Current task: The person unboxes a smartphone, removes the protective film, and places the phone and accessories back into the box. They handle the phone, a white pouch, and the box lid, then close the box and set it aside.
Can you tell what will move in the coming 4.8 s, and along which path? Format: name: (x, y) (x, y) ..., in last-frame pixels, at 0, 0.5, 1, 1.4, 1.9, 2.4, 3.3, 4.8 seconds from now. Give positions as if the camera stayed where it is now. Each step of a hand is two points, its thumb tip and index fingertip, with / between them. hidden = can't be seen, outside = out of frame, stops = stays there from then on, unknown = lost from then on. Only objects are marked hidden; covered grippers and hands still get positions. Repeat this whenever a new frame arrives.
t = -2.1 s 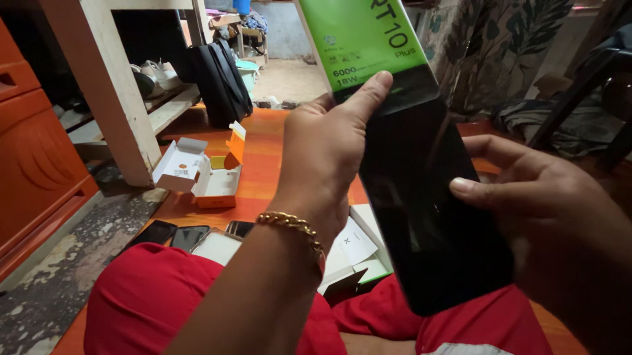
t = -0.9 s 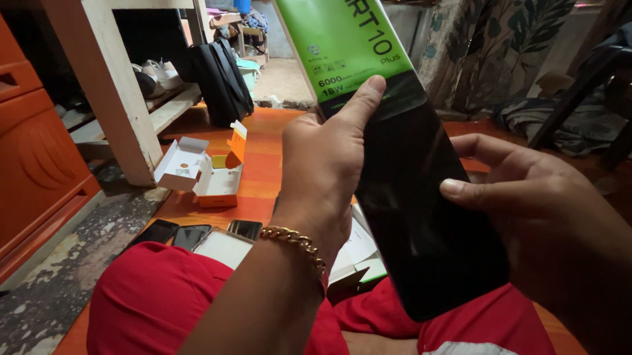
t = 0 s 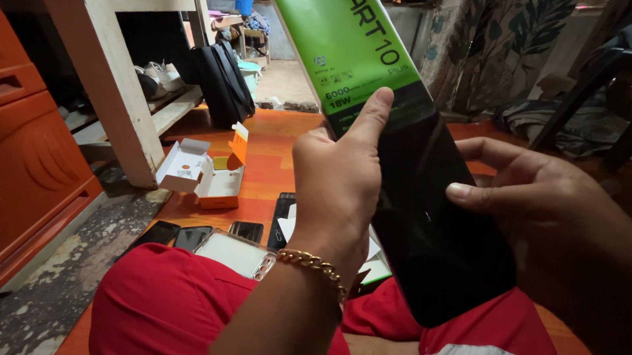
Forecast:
black smartphone with blue edges: (434, 209) (439, 217) (442, 226) (431, 215) (438, 216) (418, 236) (344, 211) (312, 184)
green printed protective film: (353, 54) (351, 61) (357, 70) (359, 65) (381, 67) (338, 69) (271, 136) (278, 143)
left hand: (382, 93)/(391, 125) (383, 106)/(401, 127) (388, 123)/(403, 142) (392, 112)/(408, 121) (312, 72)/(369, 72) (296, 80)/(404, 88) (249, 156)/(320, 142) (260, 152)/(297, 144)
right hand: (456, 191)/(432, 164) (455, 198)/(439, 173) (457, 200)/(443, 182) (451, 184)/(427, 164) (468, 181)/(434, 163) (449, 190)/(418, 163) (372, 184)/(344, 192) (333, 175)/(316, 178)

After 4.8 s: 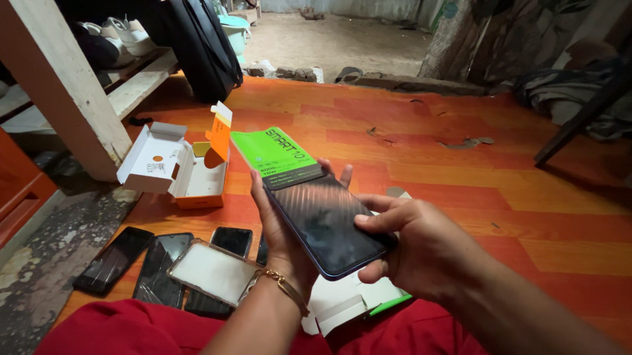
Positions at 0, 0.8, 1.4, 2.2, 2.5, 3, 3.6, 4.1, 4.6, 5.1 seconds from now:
black smartphone with blue edges: (326, 221) (350, 217) (349, 219) (327, 242) (314, 235) (379, 210) (305, 237) (238, 242) (246, 248) (275, 233)
green printed protective film: (275, 155) (271, 157) (271, 148) (271, 158) (253, 152) (280, 217) (261, 208) (245, 201) (257, 213) (277, 196)
white booklet with X logo: (364, 258) (364, 258) (364, 258) (364, 258) (364, 258) (364, 258) (364, 258) (364, 258) (357, 250) (377, 200)
left hand: (247, 170)/(303, 156) (244, 155)/(313, 161) (263, 144)/(325, 158) (255, 141)/(267, 141) (236, 137)/(244, 135) (267, 198)/(281, 192) (299, 211)/(316, 211) (221, 222)/(244, 218) (232, 227)/(252, 224) (247, 212)/(276, 210)
right hand: (361, 216)/(330, 210) (386, 210)/(366, 205) (387, 195)/(377, 209) (357, 219)/(334, 216) (355, 223)/(335, 221) (415, 198)/(394, 198) (326, 246)/(327, 220) (378, 247)/(367, 254) (383, 251)/(375, 259) (413, 207)/(398, 206)

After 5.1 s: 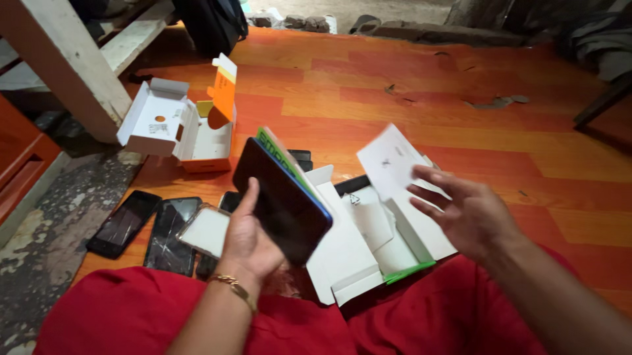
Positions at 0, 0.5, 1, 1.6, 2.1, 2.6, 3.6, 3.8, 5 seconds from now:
black smartphone with blue edges: (282, 200) (298, 207) (285, 213) (275, 216) (270, 218) (266, 222) (297, 217) (289, 208) (289, 196)
green printed protective film: (284, 160) (302, 169) (291, 179) (282, 179) (278, 179) (272, 181) (294, 180) (283, 171) (312, 163)
white plastic pouch with recycling symbol: (369, 217) (369, 217) (369, 216) (420, 214) (444, 192) (451, 170) (357, 207) (364, 211) (425, 209)
left hand: (252, 177)/(284, 175) (269, 180)/(302, 177) (258, 187)/(289, 185) (251, 190)/(282, 185) (247, 192)/(277, 184) (242, 195)/(272, 188) (268, 192)/(300, 184) (256, 184)/(286, 174) (262, 172)/(290, 166)
right hand: (437, 174)/(418, 172) (392, 219)/(378, 220) (390, 213)/(385, 217) (456, 193)/(451, 192) (460, 163)/(447, 159) (464, 135)/(449, 141) (392, 195)/(385, 179) (405, 205)/(371, 176) (438, 174)/(434, 162)

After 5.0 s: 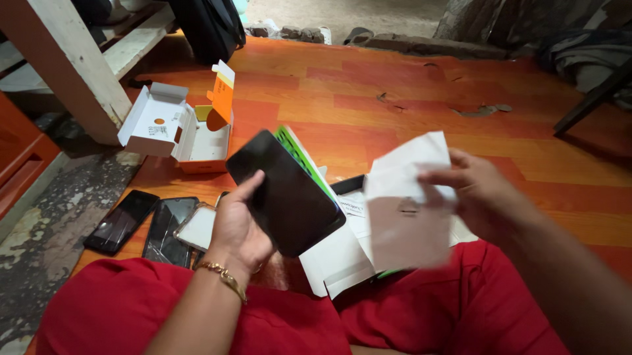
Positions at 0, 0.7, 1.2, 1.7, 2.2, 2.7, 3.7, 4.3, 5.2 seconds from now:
black smartphone with blue edges: (284, 193) (298, 183) (270, 169) (319, 199) (327, 204) (314, 208) (259, 193) (298, 173) (321, 167)
green printed protective film: (306, 164) (325, 163) (312, 154) (360, 217) (362, 225) (330, 216) (371, 248) stops
white plastic pouch with recycling symbol: (409, 204) (427, 218) (394, 210) (374, 238) (369, 267) (373, 278) (435, 260) (383, 143) (373, 193)
left hand: (260, 170)/(286, 165) (275, 163)/(294, 161) (247, 145)/(267, 140) (304, 159)/(321, 165) (318, 170)/(325, 177) (301, 170)/(343, 191) (243, 174)/(266, 175) (292, 151)/(312, 147) (349, 152)/(348, 157)
right hand: (422, 173)/(419, 163) (440, 191)/(429, 145) (426, 181)/(398, 171) (356, 187)/(345, 202) (360, 192)/(346, 199) (328, 208)/(328, 206) (438, 208)/(425, 195) (424, 104)/(409, 80) (401, 128)/(389, 121)

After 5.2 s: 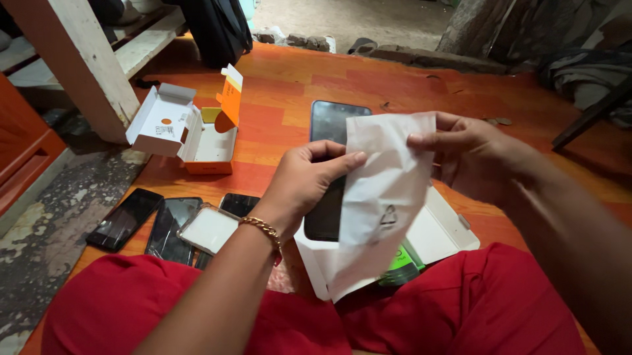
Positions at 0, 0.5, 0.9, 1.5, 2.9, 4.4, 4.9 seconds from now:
black smartphone with blue edges: (334, 170) (352, 184) (353, 191) (457, 105) (400, 138) (381, 157) (382, 132)
white plastic pouch with recycling symbol: (383, 197) (382, 221) (380, 231) (312, 207) (325, 222) (335, 185) (333, 115)
left hand: (362, 156)/(360, 161) (378, 187)/(373, 186) (366, 193)/(364, 192) (317, 193)/(312, 176) (334, 163)/(337, 174) (379, 100)/(371, 102) (266, 134)/(306, 137)
right hand: (413, 135)/(400, 128) (401, 133)/(382, 152) (402, 141)/(384, 152) (527, 101)/(510, 102) (461, 103)/(438, 105) (416, 132)/(393, 137) (440, 146)/(417, 138)

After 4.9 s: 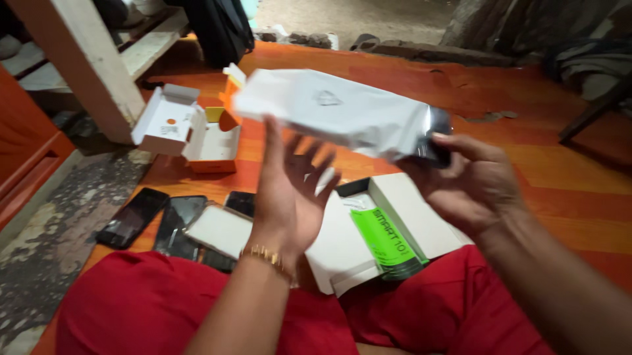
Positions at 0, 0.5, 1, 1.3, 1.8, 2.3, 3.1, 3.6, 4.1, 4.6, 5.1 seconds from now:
black smartphone with blue edges: (380, 126) (359, 133) hidden hidden hidden hidden hidden hidden hidden hidden hidden
white plastic pouch with recycling symbol: (331, 110) (324, 98) (385, 66) (382, 81) (383, 106) (378, 132) (362, 182) (324, 184) (386, 193) (403, 225) (426, 242)
left hand: (264, 130)/(305, 133) (342, 79)/(343, 71) (434, 122)/(418, 99) (348, 69)/(361, 72) (281, 104)/(285, 120) (274, 147)/(279, 153) (300, 153)/(319, 160) (262, 172)/(285, 170) (343, 211)/(352, 204) (397, 207)/(404, 213) (409, 209)/(420, 220)
right hand: (438, 138)/(415, 131) (430, 126)/(361, 137) (444, 103)/(383, 105) (455, 105)/(417, 96) (453, 113)/(419, 103) (443, 130)/(412, 124) (423, 148)/(396, 148) (495, 141)/(479, 143) (414, 175)/(397, 174) (433, 192)/(412, 192) (496, 194)/(468, 189)

